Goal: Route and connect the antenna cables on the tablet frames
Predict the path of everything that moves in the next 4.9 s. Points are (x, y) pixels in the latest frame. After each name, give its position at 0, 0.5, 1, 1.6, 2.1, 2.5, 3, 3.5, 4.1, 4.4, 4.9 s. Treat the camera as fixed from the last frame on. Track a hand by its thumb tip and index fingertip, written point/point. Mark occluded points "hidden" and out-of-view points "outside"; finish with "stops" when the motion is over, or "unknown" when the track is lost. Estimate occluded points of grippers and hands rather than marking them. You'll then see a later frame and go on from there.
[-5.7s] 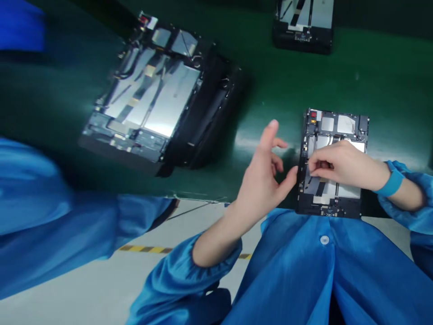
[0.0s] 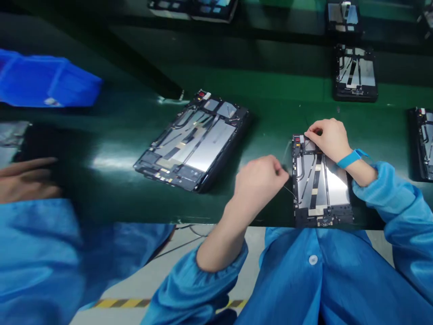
left hand: (280, 173)/(281, 177) (295, 157)/(295, 156) (302, 159)/(301, 157) (296, 161)/(293, 157) (296, 162)/(293, 157) (290, 153)/(293, 159) (299, 156)/(299, 159) (310, 167)/(312, 166) (330, 153)/(331, 156) (330, 153)/(332, 157) (327, 150)/(330, 154)
right hand: (308, 133)/(307, 136) (317, 158)/(313, 159) (319, 150)/(314, 151) (321, 165)/(318, 171) (320, 165)/(318, 171) (321, 165)/(319, 170) (334, 150)/(332, 149) (339, 159)/(339, 156) (341, 156)/(346, 152) (340, 155)/(349, 150) (336, 155)/(338, 149)

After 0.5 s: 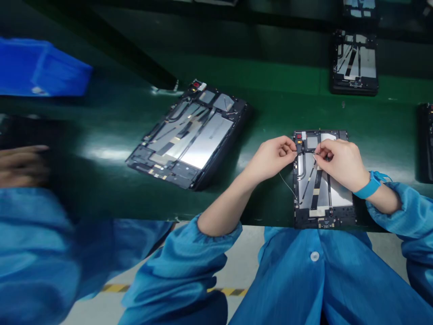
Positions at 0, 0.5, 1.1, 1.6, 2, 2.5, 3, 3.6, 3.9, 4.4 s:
left hand: (297, 154)/(296, 153) (304, 156)/(302, 154) (298, 159)/(295, 154) (298, 159)/(294, 154) (292, 150)/(294, 156) (301, 154)/(300, 156) (312, 165)/(315, 164) (333, 150)/(334, 154) (334, 150)/(335, 155) (330, 148)/(333, 151)
right hand: (320, 156)/(315, 156) (322, 147)/(317, 148) (323, 163)/(321, 169) (323, 164)/(320, 170) (324, 164)/(321, 169) (338, 148)/(336, 147) (343, 158)/(343, 155) (345, 154)/(350, 150) (344, 154)/(354, 148) (340, 153)/(343, 147)

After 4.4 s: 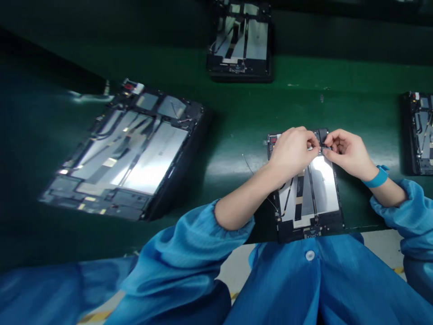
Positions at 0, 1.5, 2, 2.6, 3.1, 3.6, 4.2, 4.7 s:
black tablet frame with silver panel: (240, 40) (225, 30) (387, 90) outside stops
left hand: (313, 148)/(316, 151) (230, 39)/(207, 31) (354, 106)/(333, 100) (251, 177)/(249, 187) (271, 191)/(272, 194) (284, 203)/(276, 191) (280, 193)/(266, 189) (277, 191)/(260, 188)
right hand: (323, 153)/(325, 146) (323, 138)/(326, 135) (391, 109)/(392, 97) outside (274, 196)/(275, 196) (283, 180)/(283, 184) (276, 175)/(274, 182) (276, 167)/(275, 174)

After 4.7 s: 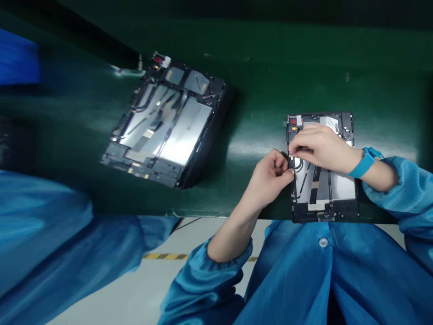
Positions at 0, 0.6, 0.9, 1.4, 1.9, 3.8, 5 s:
black tablet frame with silver panel: (323, 168) (322, 170) (323, 169) (322, 168) (326, 169) (162, 119) (162, 119)
left hand: (293, 174)/(278, 170) (292, 164)/(281, 157) (290, 160)/(278, 150) (296, 145)/(281, 140) (294, 149)/(290, 142) (320, 144)/(325, 140) (310, 172)/(311, 170)
right hand: (294, 150)/(293, 158) (293, 142)/(289, 146) (295, 137)/(289, 139) (302, 135)/(293, 135) (343, 143)/(346, 121) unknown

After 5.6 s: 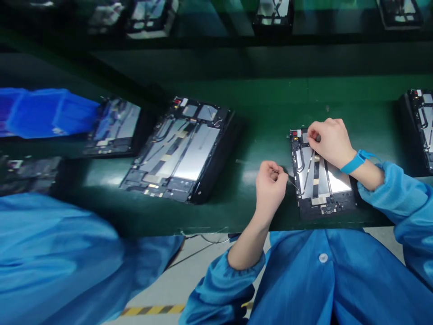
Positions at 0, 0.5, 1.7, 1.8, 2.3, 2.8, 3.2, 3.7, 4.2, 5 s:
left hand: (284, 175)/(278, 168) (294, 152)/(293, 149) (291, 143)/(292, 147) (294, 144)/(295, 148) (308, 159)/(310, 154) (325, 143)/(327, 142) (327, 142)/(329, 144) (328, 140)/(331, 142) (327, 136)/(329, 141) (296, 134)/(303, 128)
right hand: (312, 137)/(307, 140) (316, 154)/(312, 154) (329, 145)/(325, 141) (333, 138)/(330, 133) (338, 150)/(336, 145) (341, 143)/(345, 139) (342, 144)/(347, 138) (342, 141)/(352, 134) (334, 139)/(337, 133) (340, 129)/(344, 122)

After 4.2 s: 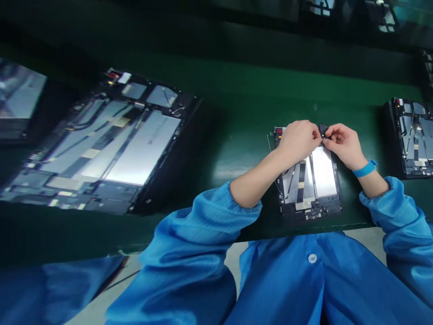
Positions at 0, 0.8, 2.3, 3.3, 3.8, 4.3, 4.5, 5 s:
black tablet frame with silver panel: (308, 173) (307, 175) (307, 173) (307, 174) (308, 175) (309, 175) (310, 174) (292, 164)
left hand: (315, 139)/(317, 144) (283, 135)/(290, 129) (281, 182)/(271, 175) (278, 169)/(268, 161) (275, 161)/(267, 149) (284, 150)/(270, 144) (285, 147)/(271, 143) (271, 156)/(267, 130)
right hand: (323, 143)/(326, 137) (329, 133)/(333, 127) (281, 161)/(277, 168) (277, 150)/(273, 155) (283, 142)/(276, 140) (288, 144)/(281, 142) (303, 137)/(297, 131) (309, 171)/(322, 136)

